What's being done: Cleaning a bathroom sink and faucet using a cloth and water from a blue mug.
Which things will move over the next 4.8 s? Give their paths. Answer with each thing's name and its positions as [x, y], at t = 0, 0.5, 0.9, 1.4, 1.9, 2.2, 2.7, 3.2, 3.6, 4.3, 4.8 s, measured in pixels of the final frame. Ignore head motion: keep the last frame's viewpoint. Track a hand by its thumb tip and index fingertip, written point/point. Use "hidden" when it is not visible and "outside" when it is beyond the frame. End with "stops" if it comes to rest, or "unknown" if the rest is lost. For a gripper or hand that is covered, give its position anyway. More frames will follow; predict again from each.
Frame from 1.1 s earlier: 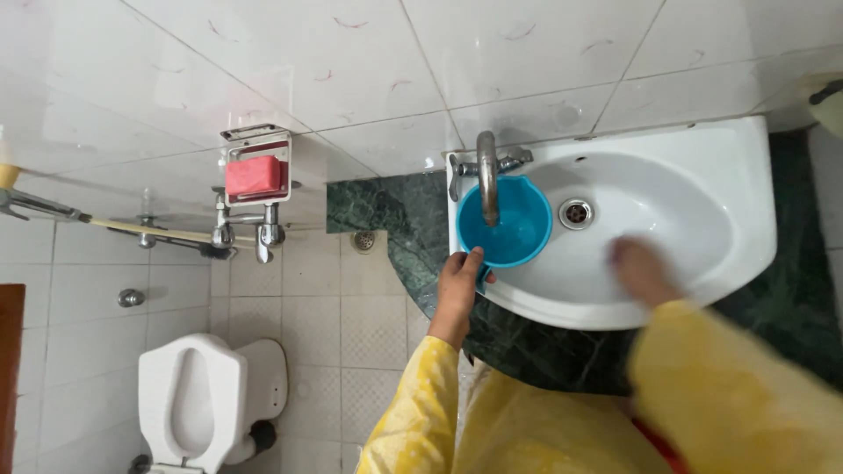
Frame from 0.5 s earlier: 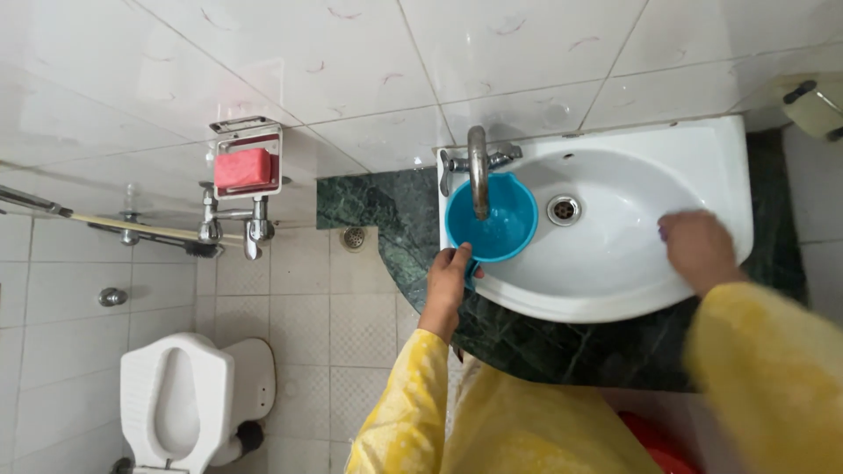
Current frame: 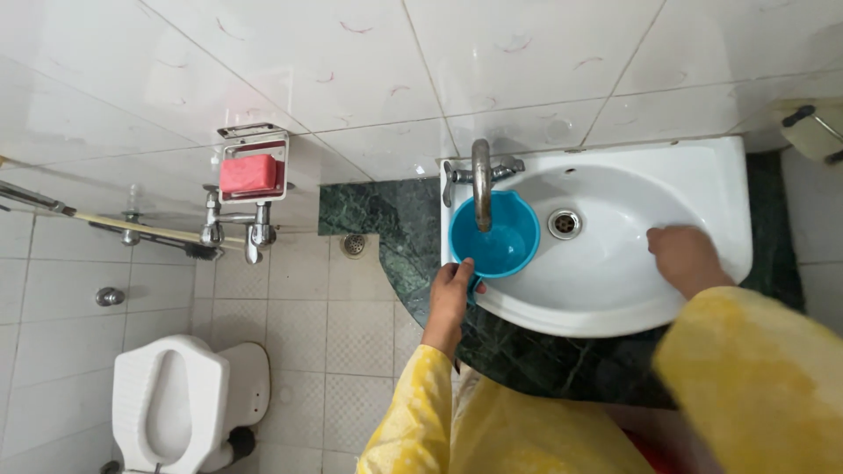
blue plastic mug: [494, 236] [492, 238] [497, 242] [499, 243] [496, 237] [496, 240] [501, 237] [493, 237] [483, 240] [502, 254] [660, 282]
small purple cleaning cloth: [653, 240] [594, 255] [707, 181] [674, 227] [674, 196] [690, 173] [664, 162] [714, 184] [702, 228] [561, 296] [697, 299]
left hand: [467, 259]/[474, 271] [467, 264]/[477, 276] [471, 265]/[479, 276] [474, 265]/[482, 274] [470, 262]/[478, 274] [471, 262]/[478, 275] [474, 261]/[481, 274] [469, 262]/[479, 275] [457, 267]/[467, 274] [475, 265]/[455, 266] [658, 295]/[622, 247]
right hand: [646, 247]/[646, 250] [596, 258]/[597, 254] [698, 192]/[700, 181] [667, 228]/[670, 217] [706, 202]/[671, 191] [684, 185]/[696, 176] [657, 169]/[663, 166] [702, 190]/[714, 185] [694, 238]/[706, 231] [555, 300]/[562, 293] [680, 299]/[692, 294]

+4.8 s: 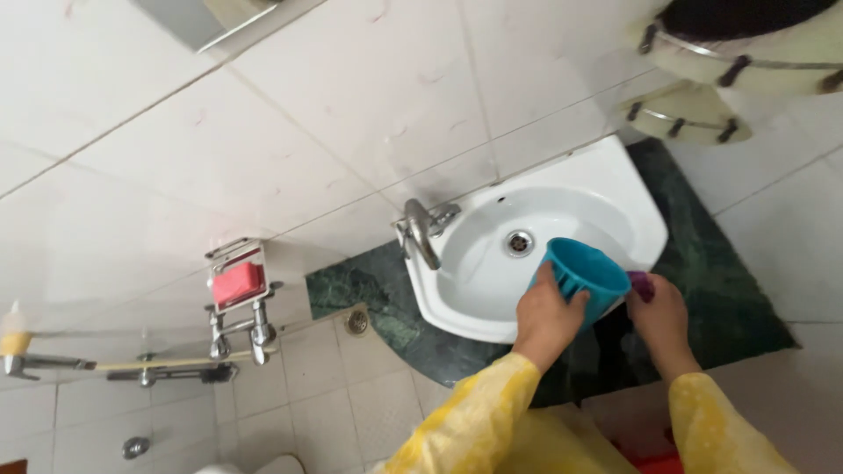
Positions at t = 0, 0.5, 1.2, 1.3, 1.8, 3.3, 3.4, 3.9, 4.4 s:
blue plastic mug: [585, 279] [585, 241] [442, 316] [434, 304] [460, 347] [416, 324] [418, 317] [425, 301] [440, 296]
small purple cleaning cloth: [640, 283] [649, 272] [582, 318] [578, 327] [585, 340] [501, 322] [473, 316] [572, 239] [571, 242]
left hand: [586, 291]/[547, 260] [578, 210]/[547, 209] [406, 297]/[407, 296] [391, 286]/[396, 294] [448, 325]/[435, 305] [407, 327]/[383, 301] [410, 328]/[386, 298] [410, 333]/[385, 301] [428, 335]/[400, 302]
right hand: [626, 288]/[635, 280] [638, 278]/[645, 270] [569, 327]/[584, 312] [565, 335]/[581, 320] [573, 346]/[589, 334] [504, 325]/[499, 317] [478, 320]/[476, 312] [575, 244]/[579, 244] [566, 259]/[561, 257]

